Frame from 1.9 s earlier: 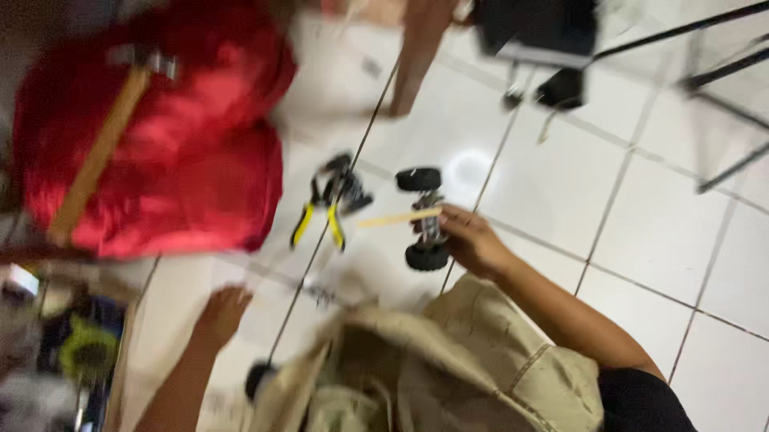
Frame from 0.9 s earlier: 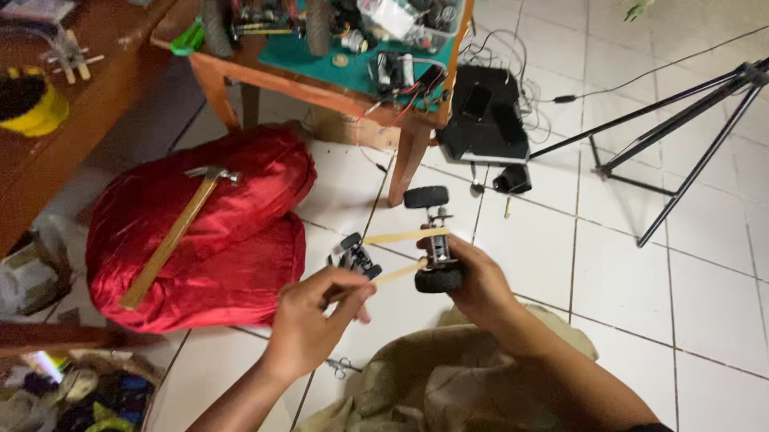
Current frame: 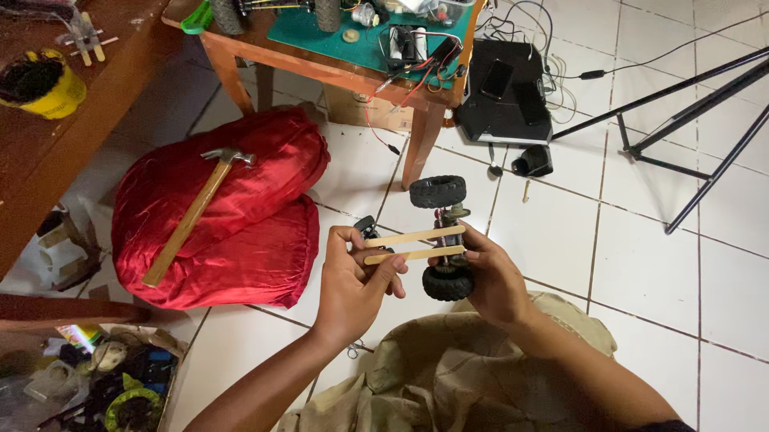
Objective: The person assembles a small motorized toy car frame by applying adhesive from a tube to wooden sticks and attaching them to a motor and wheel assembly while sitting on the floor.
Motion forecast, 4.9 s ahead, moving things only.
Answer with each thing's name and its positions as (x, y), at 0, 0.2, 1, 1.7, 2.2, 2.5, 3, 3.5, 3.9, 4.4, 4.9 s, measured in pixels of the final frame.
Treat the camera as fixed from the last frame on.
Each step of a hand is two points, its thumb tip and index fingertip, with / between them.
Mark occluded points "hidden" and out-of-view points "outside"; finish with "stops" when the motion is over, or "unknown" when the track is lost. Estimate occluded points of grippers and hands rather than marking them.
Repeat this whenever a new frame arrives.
left hand: (393, 257)/(364, 249) (395, 256)/(366, 246) (399, 259)/(371, 243) (398, 265)/(377, 236) (401, 257)/(407, 259) (402, 256)/(407, 258) (399, 255)/(405, 258) (405, 257)/(411, 259) (403, 256)/(411, 255) stops
right hand: (471, 255)/(437, 221) (471, 255)/(437, 219) (462, 251)/(443, 229) (466, 243)/(448, 231) (464, 241)/(447, 227) (464, 241)/(446, 225) (462, 244)/(444, 227) (464, 242)/(446, 231) (465, 242)/(449, 237) (463, 241)/(444, 234) (457, 242)/(440, 234)

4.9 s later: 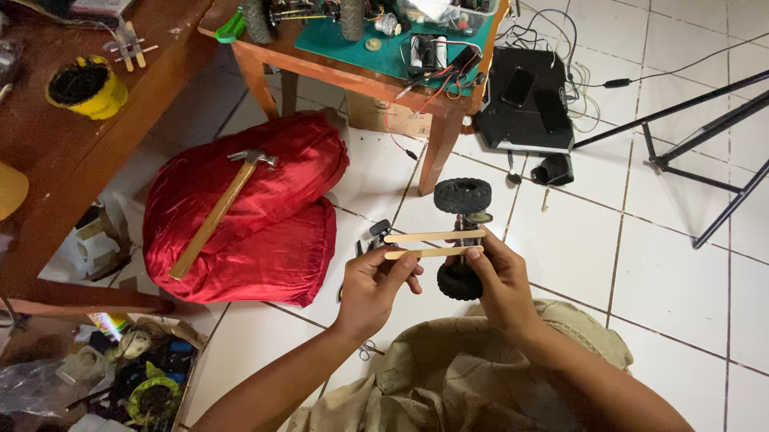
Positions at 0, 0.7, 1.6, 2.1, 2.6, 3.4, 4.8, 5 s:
motor and wheel assembly with attached stick: (464, 240) (469, 237) (474, 228) (454, 238) (458, 239) (458, 241) (460, 240) (465, 235)
left hand: (411, 260)/(419, 258) (417, 271)/(418, 262) (337, 298)/(329, 281) (394, 262)/(397, 258) (399, 258)/(402, 271) (400, 258)/(402, 272) (388, 265)/(394, 267) (387, 270)/(391, 264)
right hand: (470, 249)/(454, 240) (473, 245)/(456, 237) (481, 236)/(464, 224) (461, 247)/(453, 224) (463, 250)/(460, 223) (465, 252)/(457, 226) (467, 249)/(455, 230) (470, 243)/(454, 234)

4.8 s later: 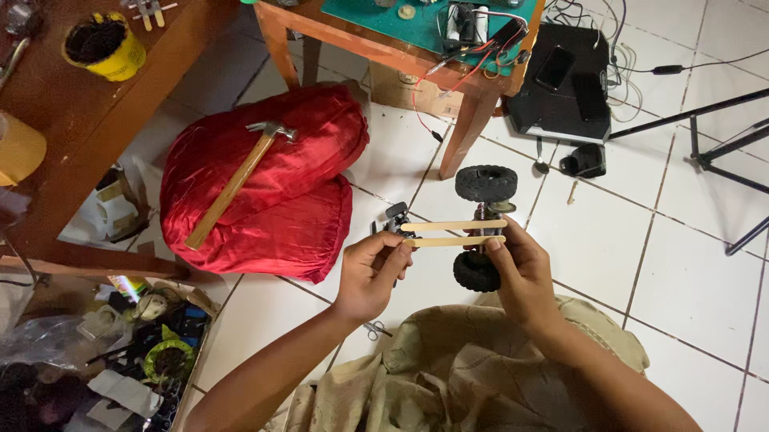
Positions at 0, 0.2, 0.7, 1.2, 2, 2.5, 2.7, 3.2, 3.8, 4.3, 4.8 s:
motor and wheel assembly with attached stick: (484, 229) (490, 224) (489, 229) (500, 241) (508, 243) (500, 238) (472, 237) (443, 242) (446, 255) (454, 280) (459, 276)
wooden popsicle stick: (453, 241) (456, 236) (500, 242) (527, 269) (547, 281) (516, 274) (458, 266) (420, 259) (437, 258) (455, 257) hidden
small white glue bottle: hidden hidden hidden hidden hidden hidden hidden (349, 299) (308, 291) (408, 342) (415, 327)
left hand: (407, 249)/(413, 252) (405, 254)/(409, 248) (414, 260)/(413, 250) (416, 263)/(414, 252) (368, 247)/(368, 246) (337, 279)/(339, 273) (336, 302)/(334, 278) (356, 313)/(357, 289) (324, 295)/(321, 281) (383, 358)/(391, 331) (404, 343)/(410, 322)
right hand: (492, 239)/(480, 218) (495, 233)/(479, 222) (506, 233)/(467, 221) (520, 245)/(472, 230) (525, 238)/(479, 235) (520, 245)/(471, 225) (478, 245)/(454, 226) (448, 253)/(448, 214) (455, 279)/(481, 220) (463, 314)/(480, 249) (469, 305)/(482, 238)

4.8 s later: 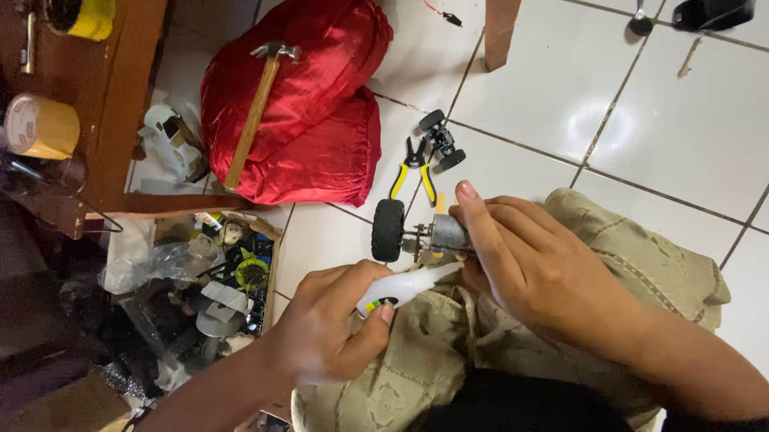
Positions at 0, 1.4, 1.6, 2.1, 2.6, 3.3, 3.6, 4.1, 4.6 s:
motor and wheel assembly with attached stick: (445, 234) (512, 148) (491, 190) (451, 243) (452, 248) (451, 250) (450, 252) (447, 251) (453, 251)
wooden popsicle stick: hidden (512, 205) (553, 228) (510, 245) (504, 248) (497, 255) (493, 258) stops
small white glue bottle: (399, 289) (291, 276) (347, 275) (413, 274) (417, 276) (417, 274) (416, 276) (413, 276) (371, 258)
left hand: (385, 308)/(392, 285) (284, 295)/(299, 256) (340, 292)/(353, 264) (396, 292)/(403, 272) (399, 290)/(412, 267) (400, 291)/(401, 271) (401, 293)/(409, 270) (401, 295)/(411, 267) (359, 278)/(374, 256)
right hand: (469, 261)/(464, 187) (527, 168)/(485, 145) (514, 188)/(464, 188) (479, 254)/(440, 267) (476, 254)/(445, 268) (475, 255)/(441, 266) (474, 256)/(439, 263) (476, 256)/(441, 262) (483, 253)/(431, 255)

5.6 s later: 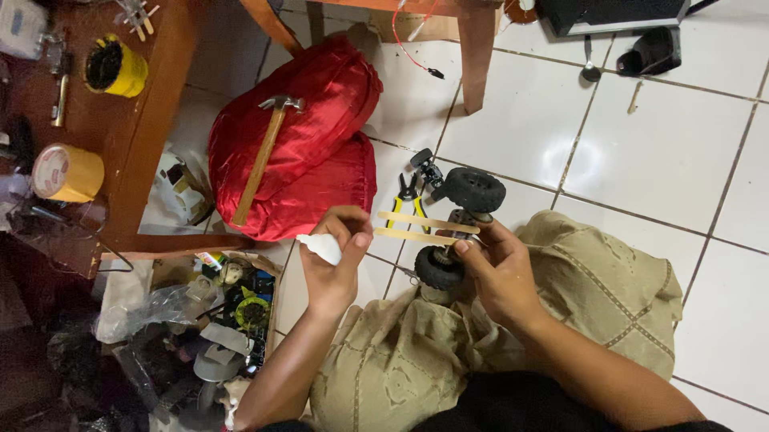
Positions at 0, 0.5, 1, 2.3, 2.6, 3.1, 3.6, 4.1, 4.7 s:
motor and wheel assembly with attached stick: (458, 230) (457, 231) (454, 231) (448, 233) (449, 235) (450, 235) (447, 239) (463, 247) (526, 215)
wooden popsicle stick: (419, 236) (420, 237) (417, 237) (415, 239) (416, 240) (419, 245) (419, 254) (421, 273) (476, 256)
small white glue bottle: (321, 247) (340, 246) (338, 248) (330, 246) (332, 244) (328, 254) (323, 276) (317, 274) (386, 265)
left hand: (366, 234)/(345, 252) (377, 225)/(355, 243) (374, 226)/(352, 245) (366, 222)/(346, 241) (368, 224)/(348, 241) (373, 233)/(350, 248) (378, 255)/(351, 267) (374, 277)/(351, 275) (434, 264)/(404, 264)
right hand: (460, 244)/(457, 222) (457, 244)/(454, 223) (456, 245)/(454, 226) (459, 249)/(452, 225) (455, 252)/(451, 225) (457, 249)/(450, 229) (452, 252)/(445, 228) (463, 270)/(472, 224) (542, 228)/(535, 196)

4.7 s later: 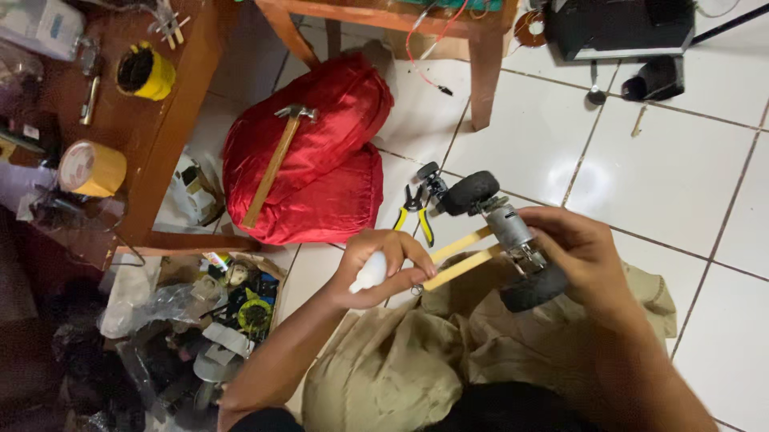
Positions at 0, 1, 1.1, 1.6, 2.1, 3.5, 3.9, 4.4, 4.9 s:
motor and wheel assembly with attached stick: (507, 232) (494, 200) (493, 201) (497, 201) (534, 193) (523, 203) (520, 209) (513, 214) (510, 220)
wooden popsicle stick: (459, 269) (470, 209) (470, 210) (473, 210) (554, 192) (502, 213) (494, 220) (487, 224) hidden
small white glue bottle: (370, 272) (447, 208) (448, 209) (445, 209) (430, 215) (442, 233) stops
small black axle with two wheels: (435, 185) (435, 185) (435, 185) (435, 185) (435, 185) (435, 185) (470, 123) (521, 98) (510, 154)
left hand: (418, 274)/(389, 273) (456, 214)/(450, 210) (457, 214)/(452, 210) (460, 213)/(454, 210) (445, 224)/(436, 224) (413, 244)/(406, 219) (438, 176)/(419, 172) (460, 208)/(462, 188) (459, 241)/(476, 237)
right hand: (524, 245)/(519, 215) (495, 206)/(506, 193) (498, 206)/(508, 191) (542, 282)/(508, 291) (523, 240)/(523, 244) (501, 221)/(496, 202) (496, 227)/(491, 208) (492, 227)/(488, 213) (489, 232)/(490, 224)

